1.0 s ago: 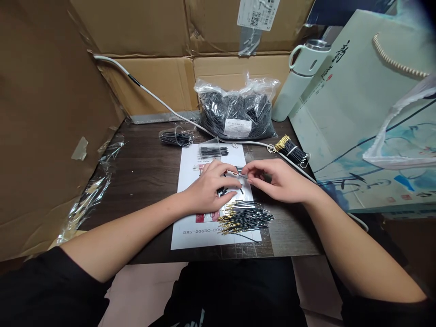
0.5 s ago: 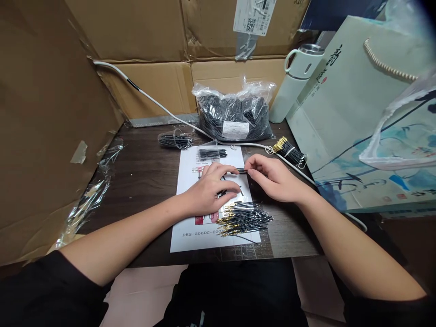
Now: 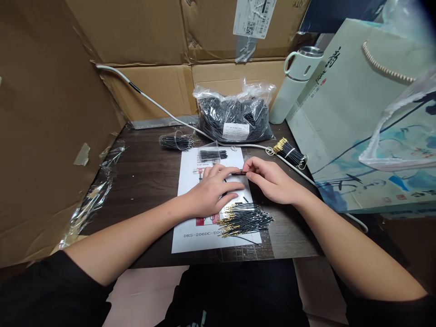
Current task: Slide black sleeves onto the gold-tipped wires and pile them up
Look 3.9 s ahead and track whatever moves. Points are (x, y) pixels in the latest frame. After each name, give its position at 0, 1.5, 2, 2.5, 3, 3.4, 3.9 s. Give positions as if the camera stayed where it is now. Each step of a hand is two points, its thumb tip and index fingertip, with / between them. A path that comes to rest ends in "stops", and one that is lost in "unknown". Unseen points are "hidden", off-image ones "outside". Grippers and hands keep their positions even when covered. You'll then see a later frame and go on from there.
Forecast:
left hand: (236, 194)/(243, 190) (231, 175)/(232, 175) (232, 176)/(233, 177) (233, 181)/(235, 178) stops
right hand: (248, 173)/(246, 176) (246, 175)/(243, 179) (248, 178)/(241, 181) stops

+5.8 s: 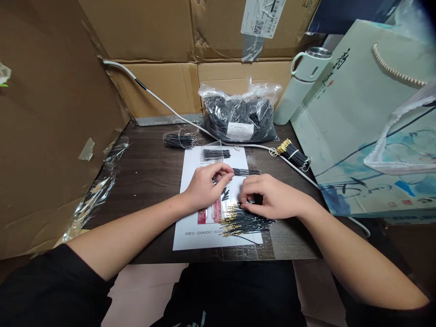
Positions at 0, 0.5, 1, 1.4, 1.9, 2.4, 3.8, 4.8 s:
right hand: (246, 204)/(248, 209) (247, 203)/(248, 208) (244, 201)/(246, 207) (249, 179)/(248, 181) (247, 180)/(246, 183) stops

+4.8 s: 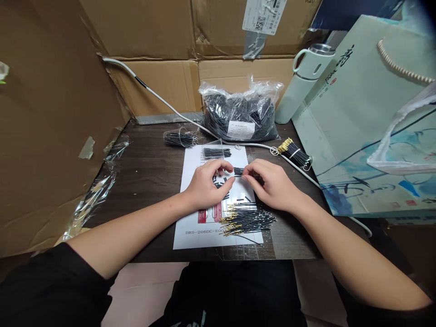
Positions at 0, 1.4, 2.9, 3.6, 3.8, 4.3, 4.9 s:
left hand: (233, 179)/(233, 173) (225, 193)/(227, 190) (232, 173)/(236, 169) (236, 177)/(237, 170) (237, 179)/(237, 171) (236, 180)/(238, 172) (226, 180)/(233, 172)
right hand: (246, 177)/(246, 180) (248, 205)/(246, 209) (251, 177)/(245, 178) (253, 176)/(248, 178) (250, 178)/(246, 180) (248, 178)/(243, 181) (248, 175)/(246, 177)

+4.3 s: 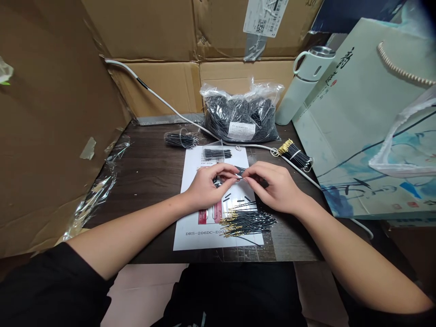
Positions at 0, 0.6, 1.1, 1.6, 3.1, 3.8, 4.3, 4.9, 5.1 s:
banded bundle of black sleeved wires: (217, 154) (217, 154) (217, 154) (217, 154) (219, 158) (229, 167) (230, 170) stops
small bunch of sleeved wires: (241, 171) (241, 171) (241, 171) (246, 173) (250, 161) (248, 170) (247, 174) stops
left hand: (237, 180)/(239, 173) (227, 181)/(234, 173) (227, 179)/(232, 177) (226, 179)/(232, 176) (221, 164)/(218, 149) (232, 177)/(232, 158) stops
right hand: (249, 179)/(244, 181) (249, 176)/(247, 178) (249, 177)/(249, 179) (257, 178)/(258, 175) (257, 176)/(259, 180) (253, 180)/(256, 184) (252, 182)/(251, 181) stops

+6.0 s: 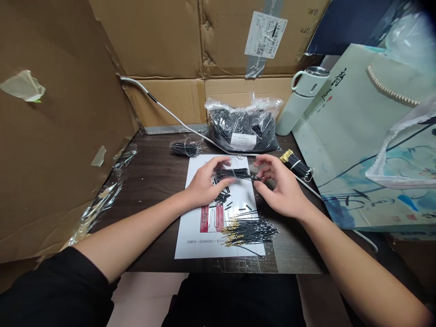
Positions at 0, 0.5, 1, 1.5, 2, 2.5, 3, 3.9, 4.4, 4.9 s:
banded bundle of black sleeved wires: (234, 174) (228, 162) (230, 169) (225, 169) (226, 167) (226, 164) stops
gold-tipped black wire: hidden hidden hidden hidden hidden hidden hidden (243, 190) (242, 181) (243, 177)
left hand: (234, 180)/(231, 161) (231, 173)/(234, 166) (235, 180)/(233, 161) (227, 175)/(228, 159) (225, 174)/(227, 156) (222, 172)/(222, 159) (223, 172)/(226, 172) (232, 183)/(229, 182) (230, 183)/(231, 186) (232, 176)/(233, 175)
right hand: (256, 182)/(255, 161) (253, 186)/(255, 154) (249, 195)/(249, 154) (252, 197)/(248, 192) (246, 197)/(241, 189) (250, 212)/(247, 213) (248, 224)/(249, 225) (252, 195)/(252, 199) (252, 183)/(252, 187) (255, 177)/(254, 181)

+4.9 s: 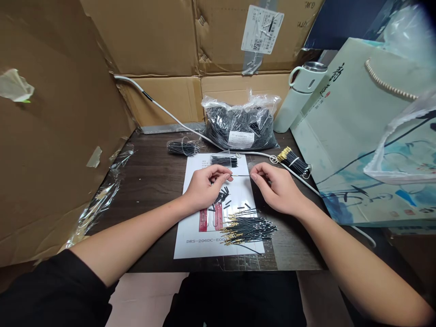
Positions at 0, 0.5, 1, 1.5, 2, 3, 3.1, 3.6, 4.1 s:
gold-tipped black wire: (241, 175) (242, 176) (243, 176) (242, 179) (242, 178) (241, 178) (241, 178) (241, 178) (251, 167)

